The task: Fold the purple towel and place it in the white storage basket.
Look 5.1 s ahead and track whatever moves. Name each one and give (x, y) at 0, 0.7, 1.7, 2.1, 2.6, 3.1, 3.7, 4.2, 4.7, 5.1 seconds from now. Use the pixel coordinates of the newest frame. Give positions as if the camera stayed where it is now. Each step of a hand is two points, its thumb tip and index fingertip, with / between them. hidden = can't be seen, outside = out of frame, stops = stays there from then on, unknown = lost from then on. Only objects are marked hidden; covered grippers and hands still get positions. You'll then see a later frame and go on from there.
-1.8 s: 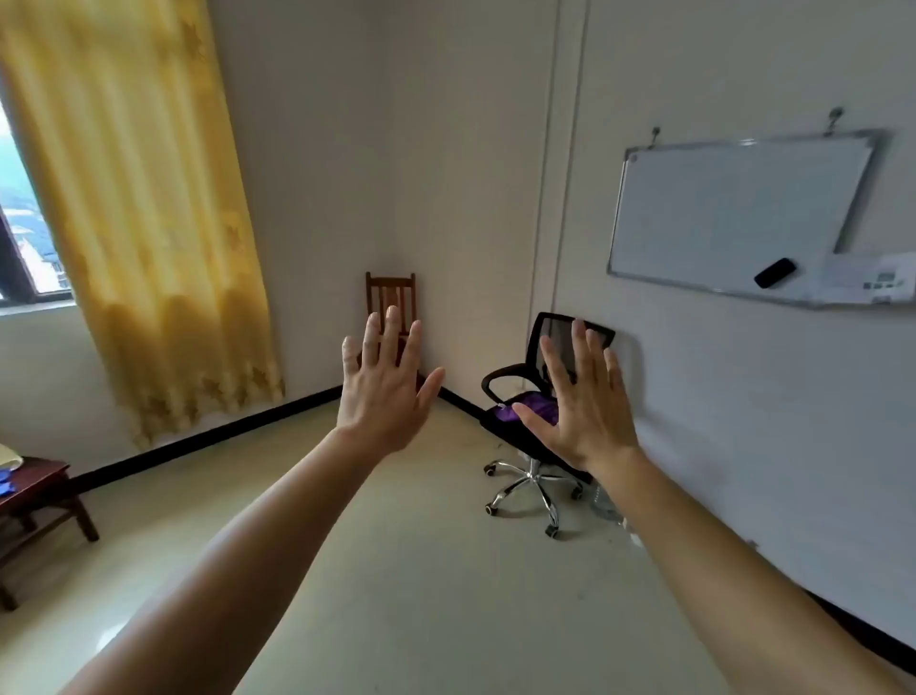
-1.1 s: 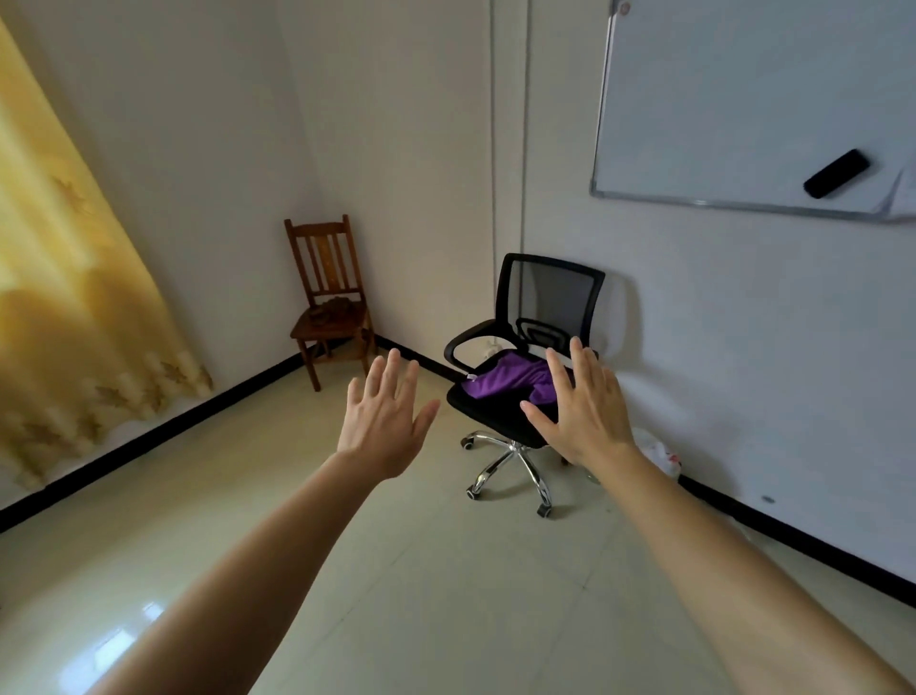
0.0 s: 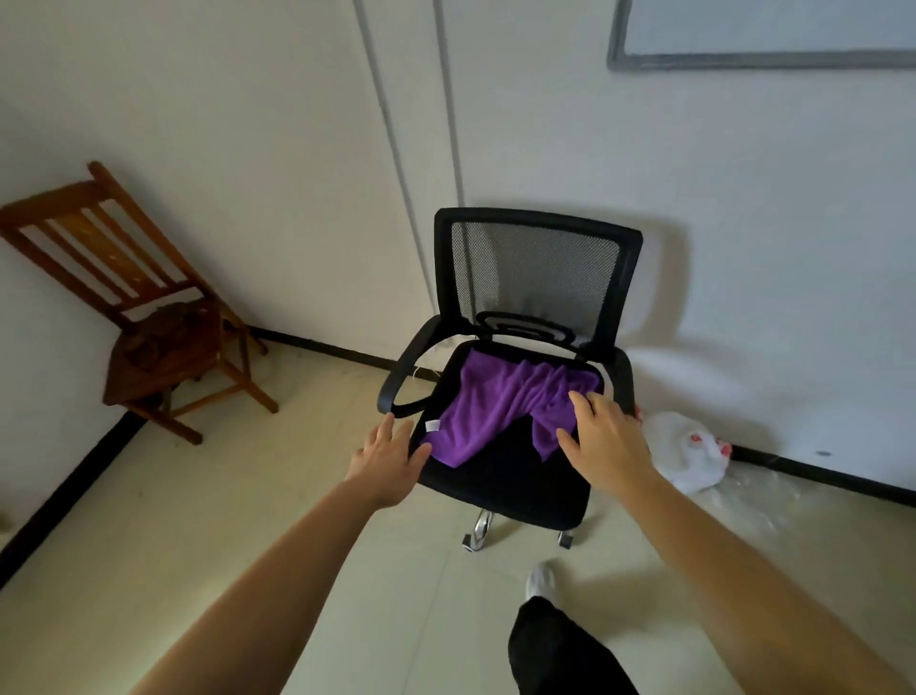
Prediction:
purple towel: (512, 401) (512, 401) (495, 394) (507, 313) (460, 274) (403, 332) (444, 356) (483, 248) (473, 352) (464, 451)
left hand: (428, 442)/(409, 418) (427, 422)/(416, 421) (410, 417)/(412, 416) (395, 273)/(394, 268) (330, 153)/(342, 156) (244, 169)/(261, 163) (344, 184)/(354, 181) (373, 126)/(379, 119) (346, 319)/(361, 318) (350, 479)/(363, 479)
right hand: (558, 431)/(573, 394) (496, 398)/(493, 386) (510, 402)/(521, 394) (537, 268)/(557, 269) (589, 183)/(593, 176) (542, 181)/(570, 203) (579, 189)/(587, 195) (626, 130)/(624, 139) (580, 363)/(586, 360) (543, 544)/(546, 546)

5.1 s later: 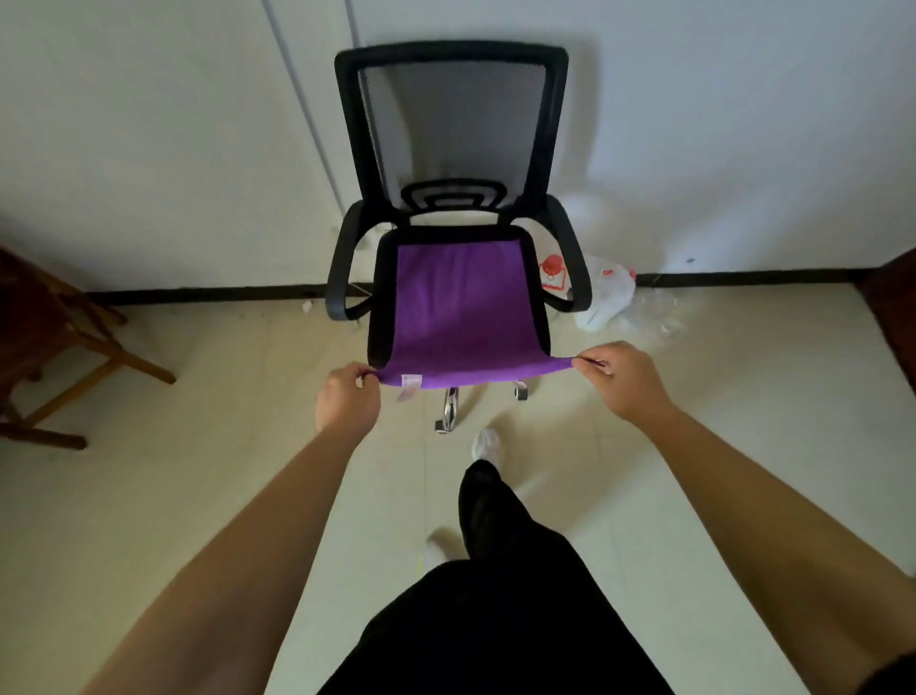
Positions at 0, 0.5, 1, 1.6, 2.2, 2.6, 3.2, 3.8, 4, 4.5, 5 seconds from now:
purple towel: (464, 318) (469, 345) (469, 312) (465, 333) (466, 329) (465, 333) stops
left hand: (367, 376)/(378, 373) (380, 409)/(392, 411) (394, 273)/(399, 277) (398, 256)/(396, 261) (408, 256)/(393, 249) (447, 290)/(440, 268) (446, 347)/(437, 325) (452, 351)/(438, 323) (434, 385)/(432, 337) (398, 379)/(408, 365) (389, 380)/(399, 380)
right hand: (578, 362)/(576, 365) (566, 397)/(566, 402) (535, 257)/(536, 264) (515, 247)/(514, 248) (501, 257)/(512, 242) (474, 274)/(488, 254) (474, 342)/(480, 320) (468, 344)/(481, 321) (484, 386)/(484, 338) (526, 361)/(518, 349) (525, 377)/(520, 377)

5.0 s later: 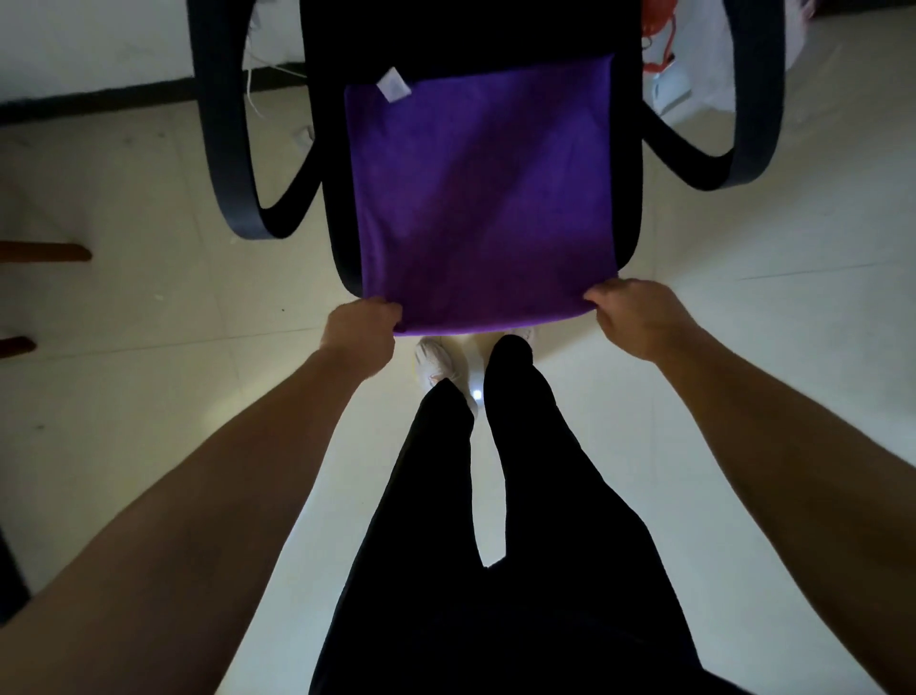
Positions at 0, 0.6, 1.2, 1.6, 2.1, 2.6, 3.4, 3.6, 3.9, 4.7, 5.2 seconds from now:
purple towel: (487, 201) (482, 175) (474, 148) (476, 141) (476, 141) (481, 144) (429, 140) (421, 157) (408, 167) (412, 168) (422, 184)
left hand: (376, 328)/(392, 317) (358, 194)/(359, 177) (342, 97)/(328, 82) (447, 173)/(426, 122) (483, 192)/(457, 115) (491, 195)/(479, 94) (339, 175)/(330, 166) (320, 168)/(331, 165) (323, 160)/(333, 165) (361, 172)/(344, 178) (327, 132)/(365, 160)
right hand: (606, 307)/(595, 300) (607, 160)/(607, 150) (580, 66)/(592, 46) (509, 157)/(534, 101) (529, 153)/(569, 108) (560, 131)/(575, 153) (446, 130)/(455, 96) (377, 205)/(378, 181) (437, 167)/(419, 153) (451, 157)/(485, 115) (460, 160)/(450, 167)

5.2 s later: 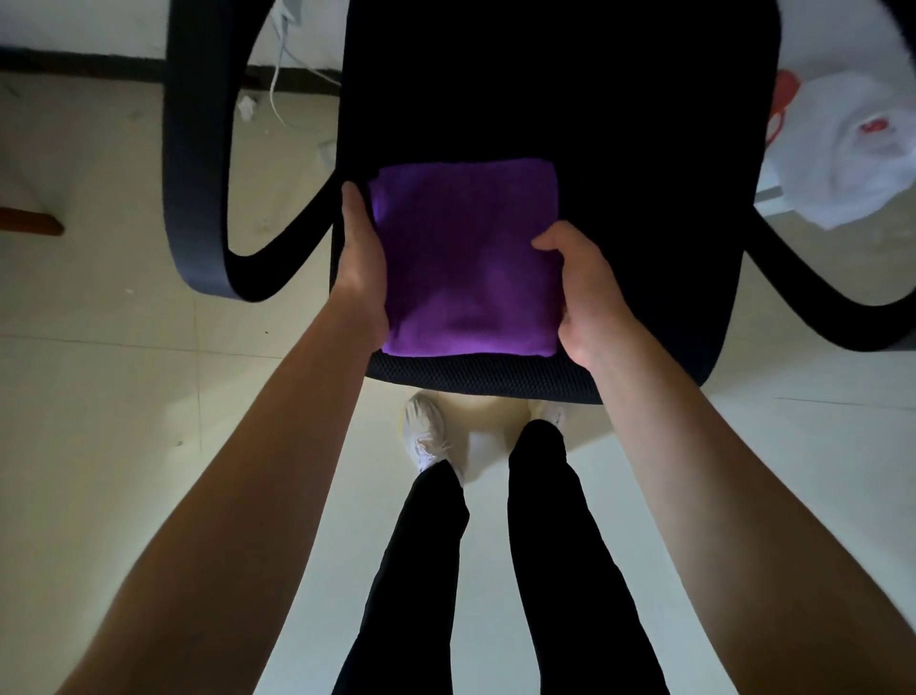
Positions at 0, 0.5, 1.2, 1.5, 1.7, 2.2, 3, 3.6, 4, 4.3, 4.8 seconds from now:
purple towel: (467, 259) (713, 192) hidden hidden hidden hidden hidden outside outside outside outside
left hand: (355, 170)/(399, 207) outside/(550, 9) unknown
right hand: (525, 241)/(507, 242) outside unknown

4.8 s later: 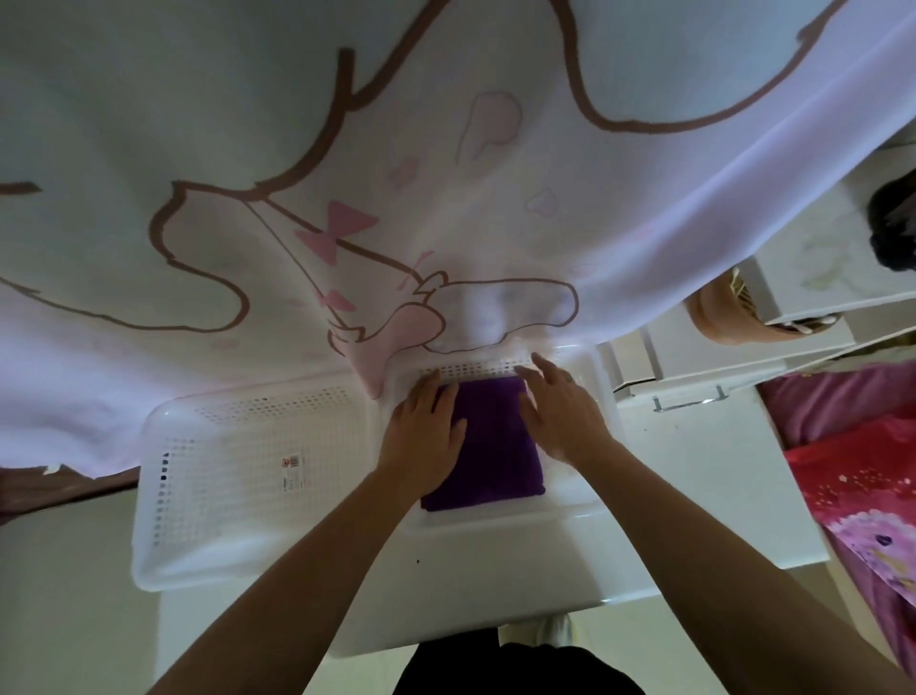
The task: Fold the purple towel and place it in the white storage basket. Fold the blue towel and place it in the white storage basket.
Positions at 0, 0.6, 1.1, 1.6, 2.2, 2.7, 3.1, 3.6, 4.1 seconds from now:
left hand: (464, 415)/(448, 375) (534, 405)/(518, 346) outside unknown
right hand: (520, 394)/(518, 362) (579, 415)/(619, 367) outside unknown

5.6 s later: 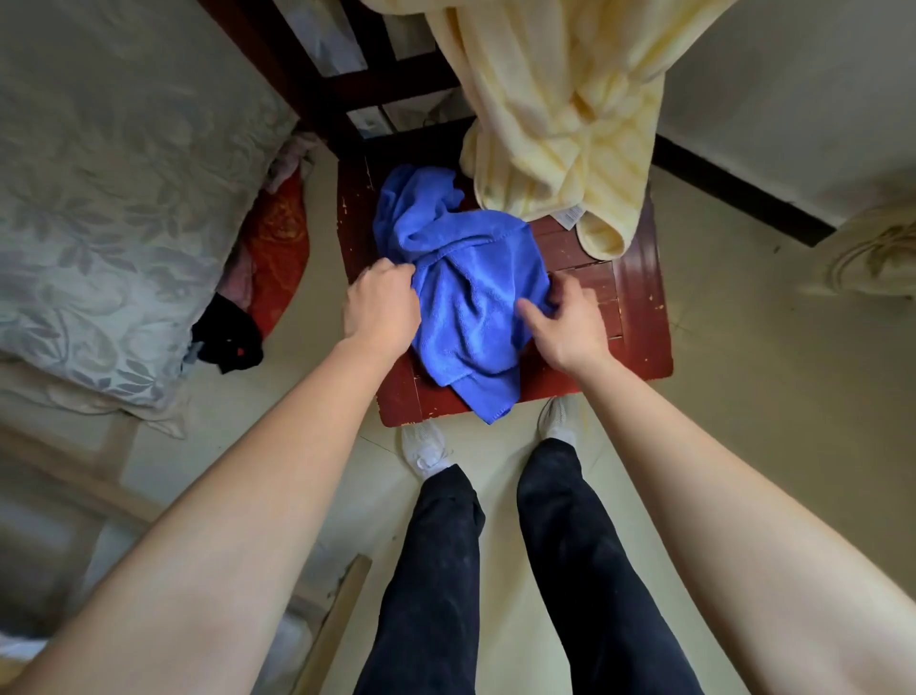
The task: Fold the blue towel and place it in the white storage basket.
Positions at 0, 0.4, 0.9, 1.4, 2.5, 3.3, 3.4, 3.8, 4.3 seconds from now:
blue towel: (465, 287) (475, 337) (396, 302) hidden hidden hidden hidden outside (464, 606)
left hand: (402, 286)/(404, 273) (377, 348)/(381, 347) outside unknown
right hand: (523, 303)/(542, 287) (590, 313)/(594, 324) (906, 50)/(871, 21) unknown

